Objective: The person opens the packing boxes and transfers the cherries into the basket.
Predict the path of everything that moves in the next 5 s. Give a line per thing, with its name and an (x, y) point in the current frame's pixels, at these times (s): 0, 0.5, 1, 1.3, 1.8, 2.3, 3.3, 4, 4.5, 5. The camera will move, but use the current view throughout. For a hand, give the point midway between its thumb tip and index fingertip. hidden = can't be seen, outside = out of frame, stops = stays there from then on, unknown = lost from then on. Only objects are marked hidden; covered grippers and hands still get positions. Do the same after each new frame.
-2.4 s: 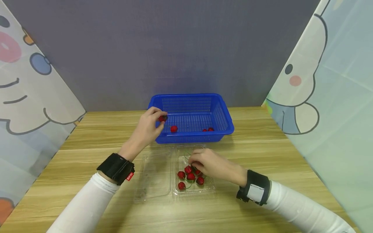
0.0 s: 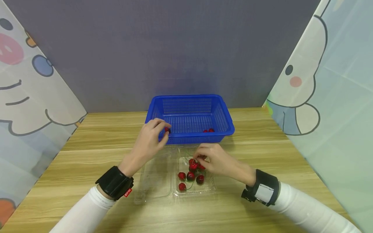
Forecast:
pair of red cherries: (198, 166) (199, 163) (202, 156) (203, 151) (208, 139) (210, 131) (216, 125) (218, 128) (210, 133) (210, 133)
left hand: (167, 131) (171, 142) (177, 158) (182, 169) (188, 180) (189, 184) (189, 186) (184, 183) (185, 182) (186, 180)

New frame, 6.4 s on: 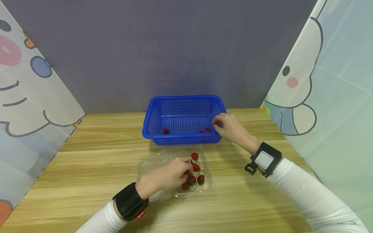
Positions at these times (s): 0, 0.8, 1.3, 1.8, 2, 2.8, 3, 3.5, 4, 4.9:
pair of red cherries: (186, 180) (188, 174) (187, 169) (183, 163) (182, 162) (183, 155) (183, 153) (182, 146) (177, 138) (168, 130)
left hand: (187, 179) (189, 172) (187, 166) (184, 161) (183, 159) (182, 153) (182, 150) (179, 143) (173, 135) (163, 128)
right hand: (214, 126) (213, 127) (207, 134) (204, 145) (203, 149) (198, 164) (196, 165) (195, 168) stops

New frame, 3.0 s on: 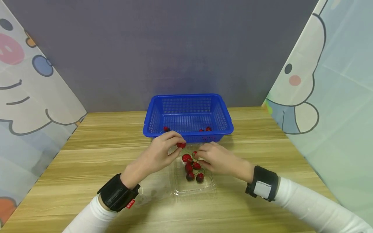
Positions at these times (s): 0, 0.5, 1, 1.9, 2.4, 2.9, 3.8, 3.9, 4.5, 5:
pair of red cherries: (184, 151) (182, 145) (177, 137) (169, 129) (166, 127) (164, 127) (168, 134) stops
pair of red cherries: (193, 167) (193, 167) (193, 167) (193, 167) (194, 168) (194, 167) (194, 162) (194, 161) (195, 158) (195, 156)
left hand: (183, 148) (179, 141) (174, 134) (164, 126) (161, 123) (159, 123) (160, 124) (161, 125) (164, 127) (169, 131)
right hand: (197, 164) (196, 167) (196, 169) (195, 169) (197, 169) (197, 168) (198, 162) (198, 162) (199, 157) (199, 155)

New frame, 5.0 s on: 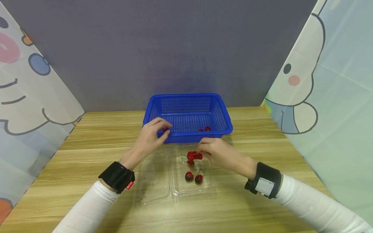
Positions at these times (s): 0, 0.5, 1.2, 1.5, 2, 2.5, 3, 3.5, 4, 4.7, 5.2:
pair of red cherries: (195, 156) (196, 152) (196, 146) (197, 143) (201, 134) (207, 128) (210, 122) (211, 121) (213, 120) (215, 119) (206, 129)
left hand: (169, 131) (171, 138) (179, 153) (184, 163) (189, 177) (190, 182) stops
right hand: (199, 155) (200, 151) (202, 145) (203, 141) (208, 131) (213, 124) (216, 118) (217, 117) (218, 115) stops

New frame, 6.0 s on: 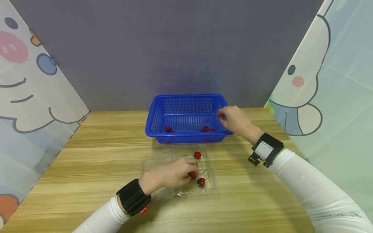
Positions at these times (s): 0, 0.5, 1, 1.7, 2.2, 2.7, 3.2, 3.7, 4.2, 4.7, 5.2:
pair of red cherries: (197, 179) (197, 174) (196, 168) (192, 158) (189, 150) (186, 140) (182, 132) (176, 128) (170, 121) stops
left hand: (192, 181) (192, 177) (192, 170) (188, 161) (184, 152) (180, 142) (176, 135) (170, 130) (164, 123) stops
right hand: (220, 118) (218, 119) (216, 123) (212, 129) (211, 134) (208, 142) (202, 149) (199, 155) (196, 159) (194, 162) (192, 164)

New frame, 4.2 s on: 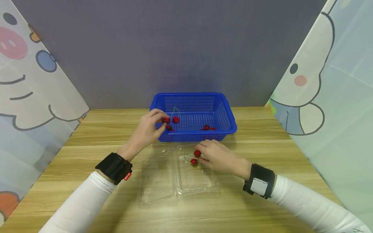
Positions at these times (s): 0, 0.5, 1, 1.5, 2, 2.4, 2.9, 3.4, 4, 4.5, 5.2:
pair of red cherries: (171, 120) (170, 118) (169, 120) (171, 121) (171, 121) (172, 120) (172, 122) (172, 130) stops
pair of red cherries: (196, 158) (195, 158) (195, 160) (196, 161) (196, 162) (194, 163) (192, 163) (191, 162) (192, 160) (192, 159) (195, 149)
left hand: (165, 122) (163, 120) (163, 121) (166, 122) (166, 121) (167, 119) (167, 120) (167, 122) (169, 125) (169, 126) (167, 131)
right hand: (197, 158) (195, 161) (193, 163) (194, 160) (196, 163) (197, 166) (194, 165) (194, 164) (194, 163) (194, 160) (197, 150)

